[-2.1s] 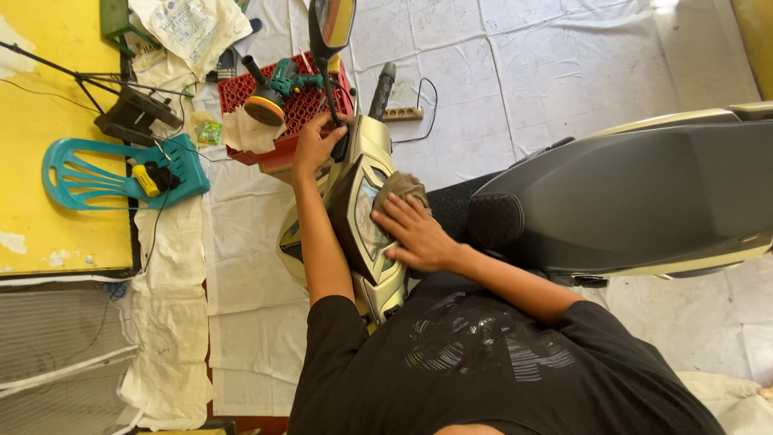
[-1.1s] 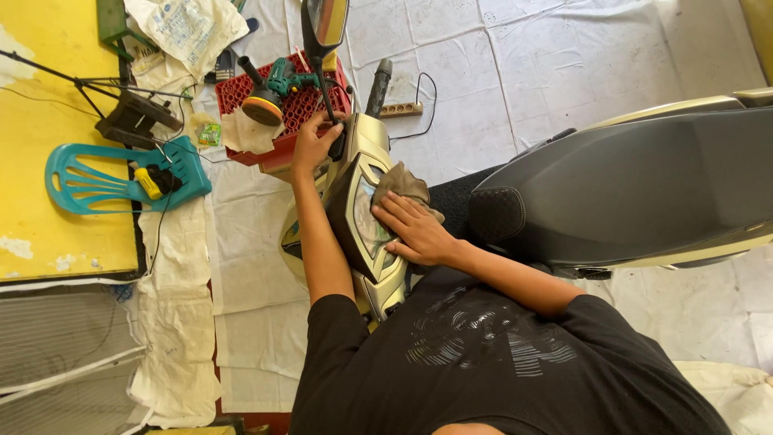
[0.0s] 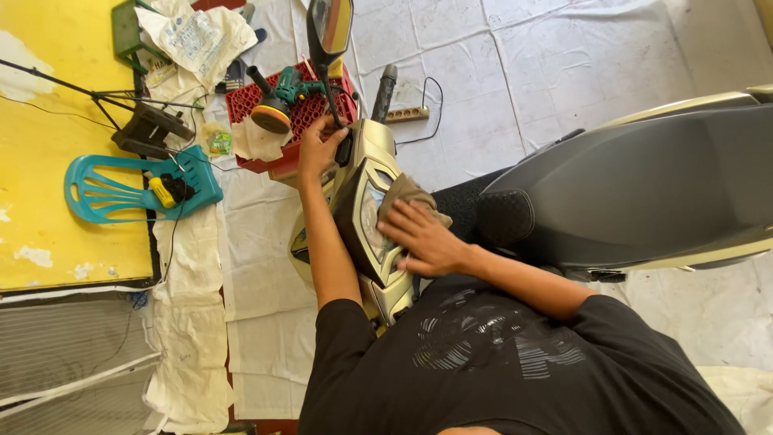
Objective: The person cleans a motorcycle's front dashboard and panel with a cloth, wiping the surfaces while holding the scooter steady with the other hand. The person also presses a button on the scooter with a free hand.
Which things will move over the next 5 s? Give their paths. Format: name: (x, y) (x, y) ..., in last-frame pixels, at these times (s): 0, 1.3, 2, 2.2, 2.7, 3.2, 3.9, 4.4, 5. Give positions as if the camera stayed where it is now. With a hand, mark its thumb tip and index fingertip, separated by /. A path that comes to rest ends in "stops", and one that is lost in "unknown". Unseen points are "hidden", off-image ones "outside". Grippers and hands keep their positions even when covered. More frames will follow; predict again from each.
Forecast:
brown cleaning cloth: (409, 202) (405, 199) (405, 197) (402, 216) (408, 196) (406, 208) (402, 208) (405, 190) (409, 208)
left hand: (344, 128)/(342, 118) (345, 129)/(344, 121) (347, 131)/(342, 128) (349, 131)/(338, 133) (347, 129)/(343, 124) (351, 130)/(346, 124) (349, 128)/(345, 121) (347, 125)/(340, 117) (349, 126)/(338, 130)
right hand: (397, 262)/(382, 221) (396, 263)/(376, 225) (394, 256)/(377, 218) (398, 286)/(373, 256) (396, 250)/(382, 210) (400, 281)/(376, 248) (399, 291)/(373, 257) (395, 249)/(378, 210) (400, 284)/(376, 245)

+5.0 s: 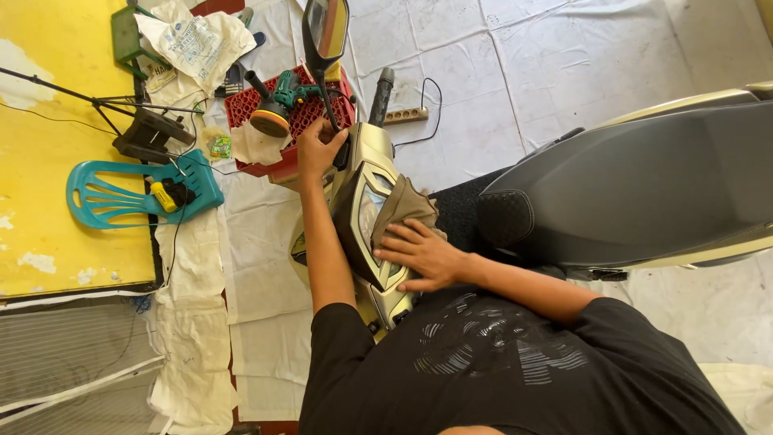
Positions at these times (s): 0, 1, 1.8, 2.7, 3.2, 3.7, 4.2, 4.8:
right hand: (399, 288)/(375, 249) (396, 295)/(370, 257) (397, 259)/(379, 219) (402, 289)/(373, 256) (397, 260)/(377, 224) (404, 302)/(373, 263) (406, 251)/(384, 235) (388, 259)/(377, 257)

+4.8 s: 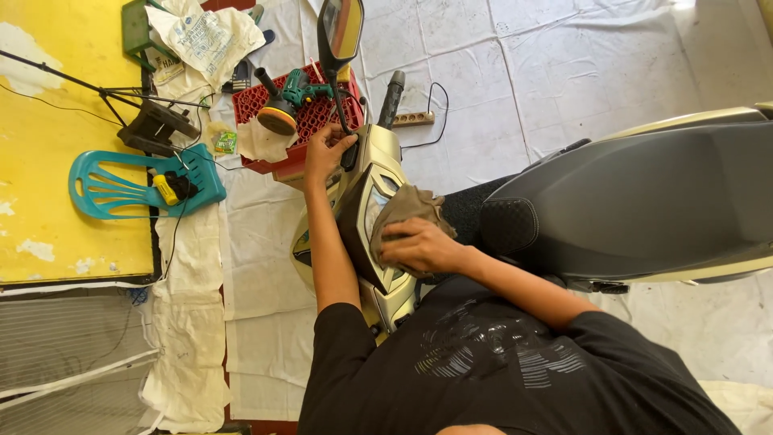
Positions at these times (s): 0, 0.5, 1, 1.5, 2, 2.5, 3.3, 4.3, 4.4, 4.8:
brown cleaning cloth: (409, 217) (402, 212) (407, 215) (405, 212) (406, 207) (400, 212) (406, 201) (404, 200) (405, 203) (408, 209)
right hand: (394, 261)/(383, 259) (387, 244)/(370, 230) (392, 249)/(375, 230) (391, 251)/(374, 230) (398, 249)/(382, 226) (391, 264)/(372, 243) (398, 247)/(381, 220) (394, 249)/(378, 221) (395, 255)/(377, 226) (397, 268)/(378, 242)

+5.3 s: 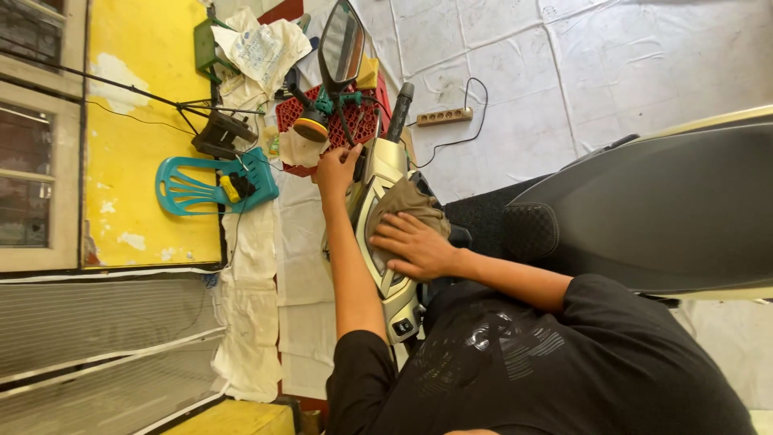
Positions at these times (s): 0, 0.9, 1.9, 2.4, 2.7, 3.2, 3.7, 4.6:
left hand: (361, 144)/(350, 152) (358, 151)/(357, 144) (357, 153)/(358, 145) (355, 152)/(359, 145) (357, 152)/(359, 145) (357, 152)/(360, 145) (358, 152)/(361, 145) (365, 159)/(364, 149)
right hand: (389, 265)/(372, 237) (390, 256)/(374, 227) (397, 289)/(377, 262) (385, 269)/(367, 239) (390, 275)/(370, 247) (388, 273)/(369, 242) (386, 287)/(370, 250) (379, 278)/(367, 238)

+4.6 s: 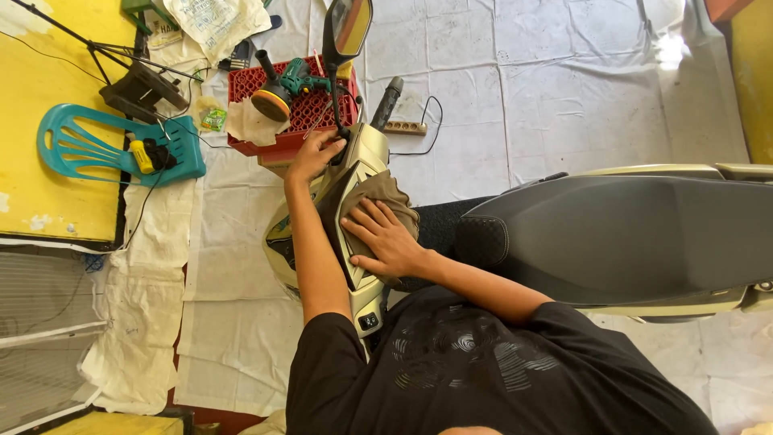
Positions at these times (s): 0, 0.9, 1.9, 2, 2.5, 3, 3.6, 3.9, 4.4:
brown cleaning cloth: (379, 209) (384, 224) (385, 220) (386, 225) (385, 219) (387, 214) (386, 217) (387, 222) (382, 218)
left hand: (343, 141)/(341, 133) (343, 145)/(340, 143) (349, 151)/(342, 141) (349, 151)/(342, 141) (351, 151)/(340, 142) (352, 149)/(340, 146) (351, 145)/(337, 149) stops
right hand: (351, 260)/(344, 218) (366, 289)/(351, 250) (369, 292)/(357, 245) (372, 298)/(356, 253) (367, 278)/(353, 237) (368, 277)/(356, 231) (369, 282)/(355, 239) (371, 295)/(356, 251) (365, 272)/(351, 237)

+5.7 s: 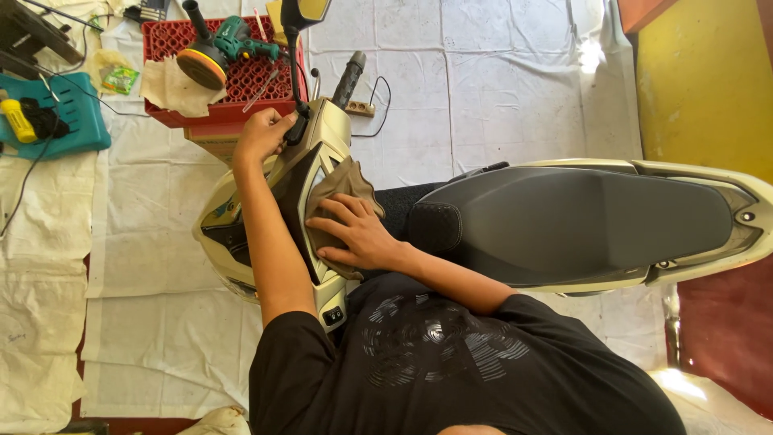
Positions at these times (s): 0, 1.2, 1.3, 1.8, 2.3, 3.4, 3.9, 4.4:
brown cleaning cloth: (344, 203) (345, 205) (345, 204) (345, 208) (344, 205) (342, 202) (355, 209) (360, 208)
left hand: (293, 115)/(283, 130) (293, 116)/(283, 130) (292, 114)/(282, 127) (295, 116)/(284, 133) (297, 122)/(282, 141) (292, 131)/(284, 152) stops
right hand: (322, 254)/(310, 220) (319, 247)/(312, 212) (317, 248)/(311, 213) (322, 262)/(312, 232) (322, 253)/(313, 231) (327, 257)/(307, 224) (339, 274)/(319, 230) (340, 272)/(323, 224)

